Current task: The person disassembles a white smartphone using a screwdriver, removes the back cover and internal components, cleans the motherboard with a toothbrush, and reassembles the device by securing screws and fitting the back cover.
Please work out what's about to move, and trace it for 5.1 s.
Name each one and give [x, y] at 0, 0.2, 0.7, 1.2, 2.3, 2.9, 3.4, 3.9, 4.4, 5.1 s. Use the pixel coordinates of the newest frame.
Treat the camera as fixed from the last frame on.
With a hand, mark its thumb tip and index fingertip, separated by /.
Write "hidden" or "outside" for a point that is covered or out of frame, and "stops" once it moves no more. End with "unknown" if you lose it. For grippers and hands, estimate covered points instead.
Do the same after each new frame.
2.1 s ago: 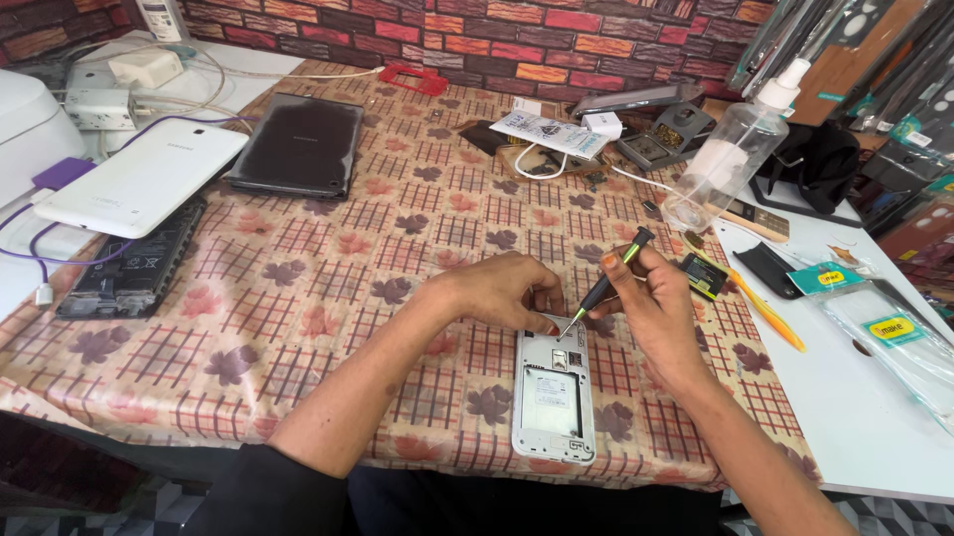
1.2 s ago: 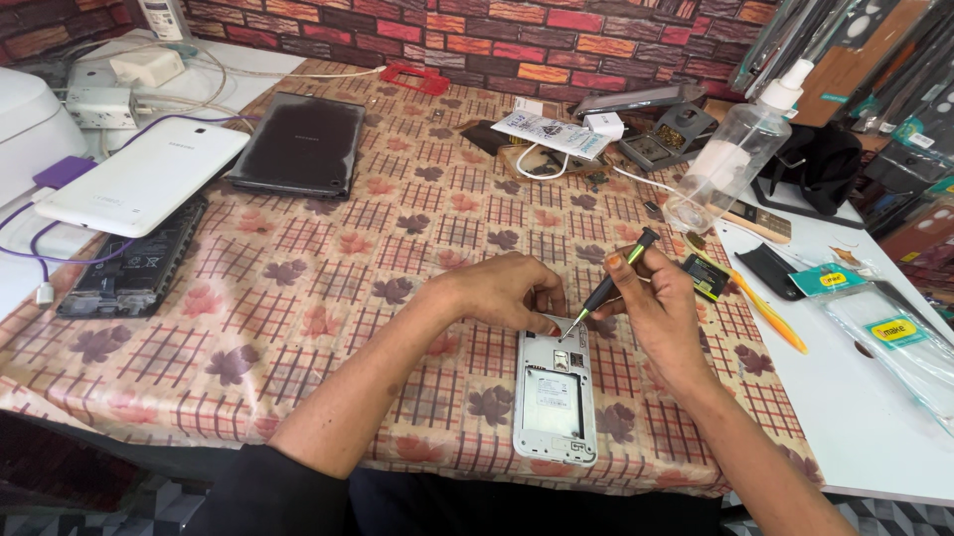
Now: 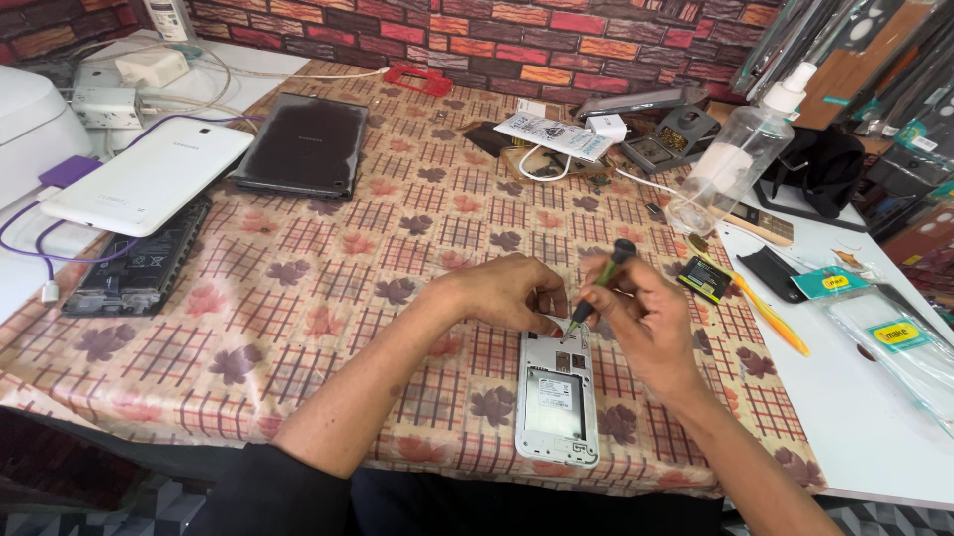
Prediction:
black and green screwdriver: [595, 290] [591, 291] [595, 292] [613, 300] [632, 274] [627, 282] [584, 312] [574, 333] [573, 340] [573, 342]
smartphone body: [558, 392] [557, 392] [556, 389] [557, 392] [556, 396] [542, 360] [560, 351] stops
white phone mid-frame cover: [558, 392] [557, 392] [556, 389] [557, 392] [556, 396] [542, 360] [560, 351] stops
left hand: [552, 340]/[551, 316] [551, 337]/[555, 314] [547, 337]/[545, 314] [553, 339]/[545, 314] [534, 391]/[563, 318] [550, 359]/[578, 302] [559, 340]/[581, 291] [552, 339]/[565, 295] stops
right hand: [587, 294]/[586, 267] [581, 297]/[619, 249] [593, 314]/[618, 258] [580, 306]/[649, 254] [619, 280]/[681, 233] [616, 283]/[675, 235] [570, 335]/[617, 267] [563, 352]/[609, 285] [558, 362]/[607, 297] [561, 361]/[608, 297]

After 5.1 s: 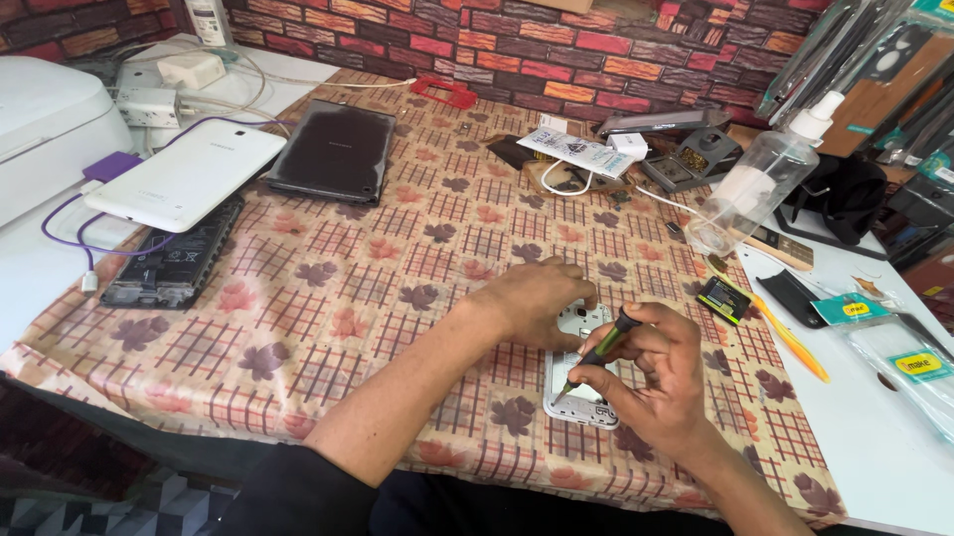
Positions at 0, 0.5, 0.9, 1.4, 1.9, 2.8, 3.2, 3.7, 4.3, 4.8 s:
black and green screwdriver: [595, 354] [586, 351] [588, 351] [587, 356] [589, 350] [564, 359] [576, 347] stops
left hand: [575, 351]/[583, 310] [562, 354]/[581, 307] [568, 355]/[581, 310] [573, 346]/[575, 310] [560, 347]/[583, 306] [556, 356]/[584, 314] [562, 332]/[576, 308] [547, 346]/[572, 310] [554, 354]/[564, 334] [552, 350]/[573, 318]
right hand: [581, 372]/[632, 311] [598, 361]/[621, 302] [590, 389]/[620, 315] [587, 394]/[618, 321] [591, 368]/[617, 309] [570, 403]/[575, 336] [578, 363]/[600, 304] [584, 361]/[598, 299] [579, 369]/[609, 299] [573, 370]/[603, 295]

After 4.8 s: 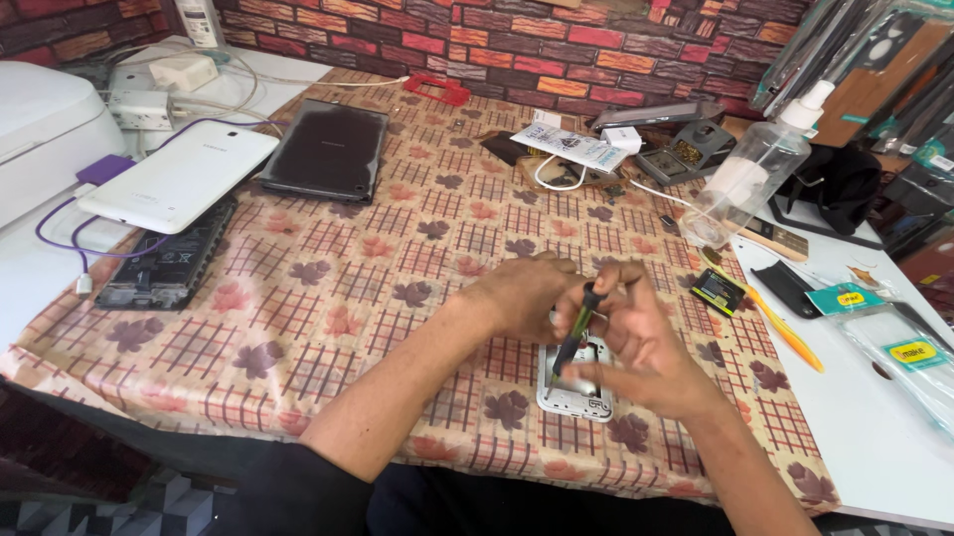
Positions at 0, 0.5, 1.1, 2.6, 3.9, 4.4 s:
black and green screwdriver: [574, 335] [573, 336] [578, 336] [619, 336] [626, 337] [655, 371]
smartphone body: [574, 363] [573, 363] [574, 363] [586, 349] [582, 333] [565, 340]
white phone mid-frame cover: [574, 363] [573, 363] [574, 363] [586, 349] [582, 333] hidden
left hand: [549, 345]/[569, 313] [544, 345]/[567, 310] [551, 350]/[576, 302] [568, 370]/[571, 341] [593, 362]/[596, 345] [615, 332]/[601, 331]
right hand: [567, 365]/[596, 289] [570, 360]/[596, 289] [575, 357]/[605, 293] [599, 389]/[614, 360] [622, 389]/[619, 351] [649, 356]/[638, 323]

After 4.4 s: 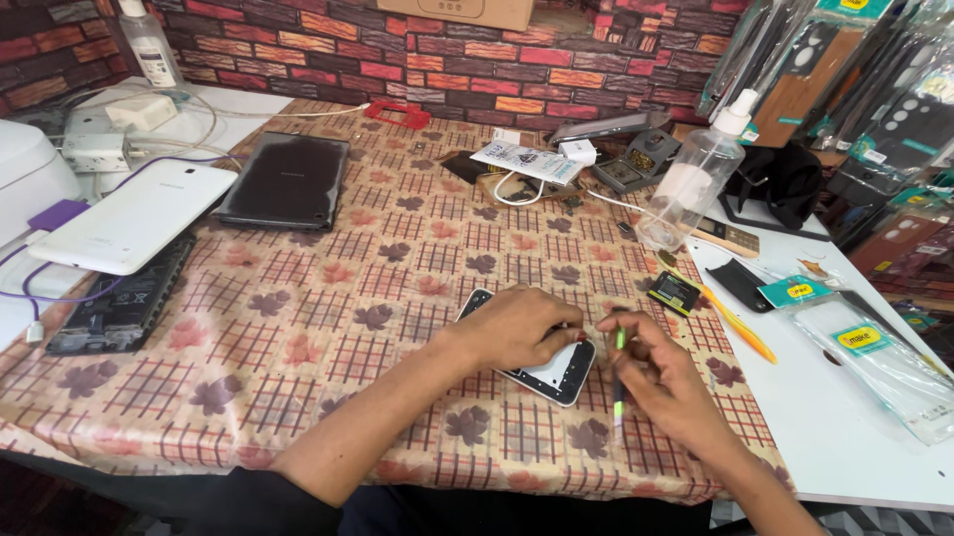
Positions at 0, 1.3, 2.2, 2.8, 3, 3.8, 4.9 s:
black and green screwdriver: [619, 372] [620, 325] [540, 283] [534, 284] [540, 287] [540, 286] [550, 285]
smartphone body: [531, 348] [508, 381] [528, 382] [527, 384] stops
white phone mid-frame cover: hidden [508, 381] [528, 382] [527, 384] stops
left hand: [577, 338]/[565, 338] [478, 440]/[519, 354] [469, 362]/[525, 290] [492, 335]/[524, 294] [497, 329]/[520, 305] [501, 329]/[515, 321] [505, 333]/[524, 321]
right hand: [612, 358]/[599, 327] [614, 352]/[614, 341] [530, 296]/[557, 228] [529, 296]/[548, 237] [535, 291]/[559, 238] [538, 295]/[557, 250] [550, 294]/[574, 242]

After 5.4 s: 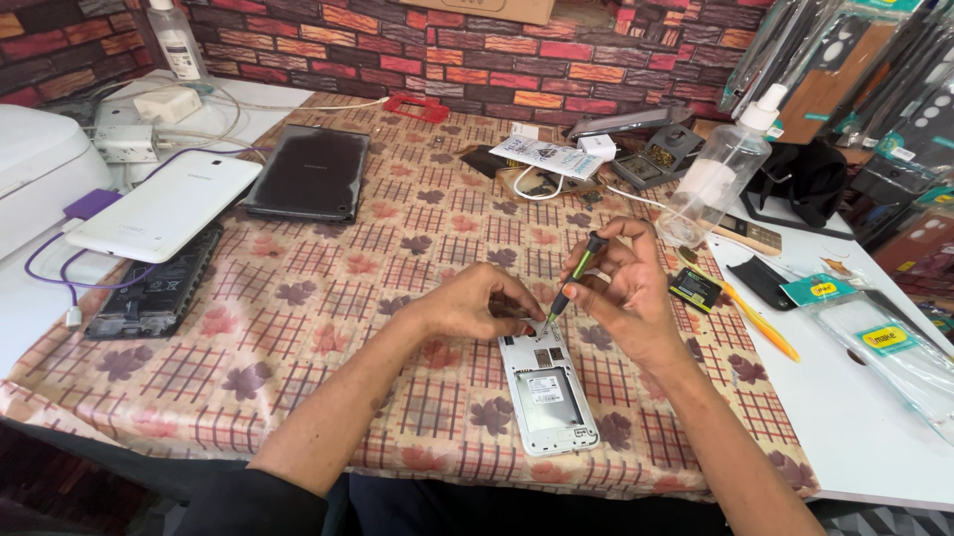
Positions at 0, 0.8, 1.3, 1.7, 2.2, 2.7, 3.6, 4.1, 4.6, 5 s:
black and green screwdriver: [572, 281] [707, 263] [674, 263] [609, 270] [585, 230] [573, 274] [606, 366] [598, 456] [581, 447] [588, 426]
smartphone body: [546, 387] [545, 393] [539, 390] [540, 390] [511, 378] [524, 377] [533, 389] [538, 398] [532, 397] [548, 396]
white phone mid-frame cover: [546, 387] [546, 393] [540, 390] [541, 388] [511, 369] [522, 363] [531, 381] [536, 395] [531, 396] [548, 394]
left hand: [521, 333]/[540, 320] [561, 336]/[564, 327] [585, 318]/[598, 300] [540, 321]/[557, 301] [498, 342]/[542, 313] [509, 371]/[544, 348] [536, 343]/[547, 315] [538, 353]/[548, 326] [532, 351]/[540, 331] [532, 351]/[540, 335]
right hand: [568, 291]/[601, 235] [716, 243]/[769, 213] [666, 249]/[697, 204] [599, 283]/[588, 257] [577, 242]/[575, 228] [567, 287]/[556, 260] [593, 378]/[605, 358] [575, 488]/[547, 431] [568, 485]/[554, 436] [593, 466]/[576, 430]

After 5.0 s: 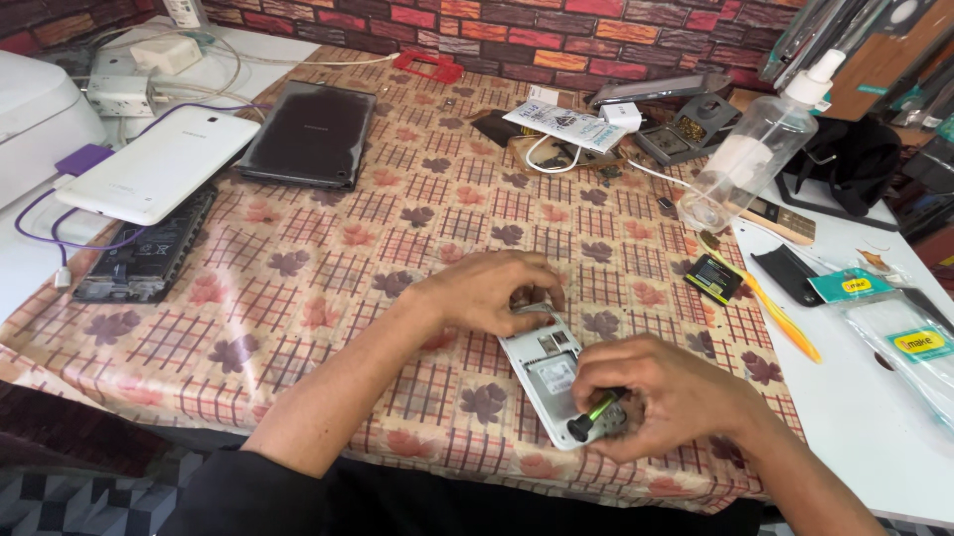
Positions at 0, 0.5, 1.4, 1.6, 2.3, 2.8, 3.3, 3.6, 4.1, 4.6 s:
black and green screwdriver: [599, 409] [562, 437] [691, 252] [714, 244] [660, 307] [630, 366] [617, 322] [612, 350] [602, 339] [597, 341]
smartphone body: [559, 375] [534, 366] [548, 378] [548, 378] [545, 377] [548, 381] [554, 384] [558, 386] [557, 384] [546, 383]
white phone mid-frame cover: [559, 375] [533, 366] [603, 259] [637, 234] [622, 258] stops
blue L-shaped circuit board: hidden hidden [601, 378] [601, 378] [601, 378] [605, 379] [577, 321] [579, 317] [570, 318] [588, 285]
left hand: [545, 328]/[554, 311] [534, 335]/[550, 308] [544, 294]/[560, 233] [532, 309]/[553, 208] [484, 352]/[559, 285] [488, 356]/[548, 314] [491, 357]/[548, 320] [498, 360]/[550, 319] [499, 364]/[539, 342] [487, 370]/[515, 341]
right hand: [602, 451]/[586, 413] [567, 448]/[541, 402] [680, 256]/[643, 258] [710, 226]/[675, 233] [636, 338]/[628, 319] [627, 412]/[614, 386] [604, 344]/[589, 324] [602, 366]/[579, 348] [596, 355]/[574, 336] [589, 359]/[576, 335]

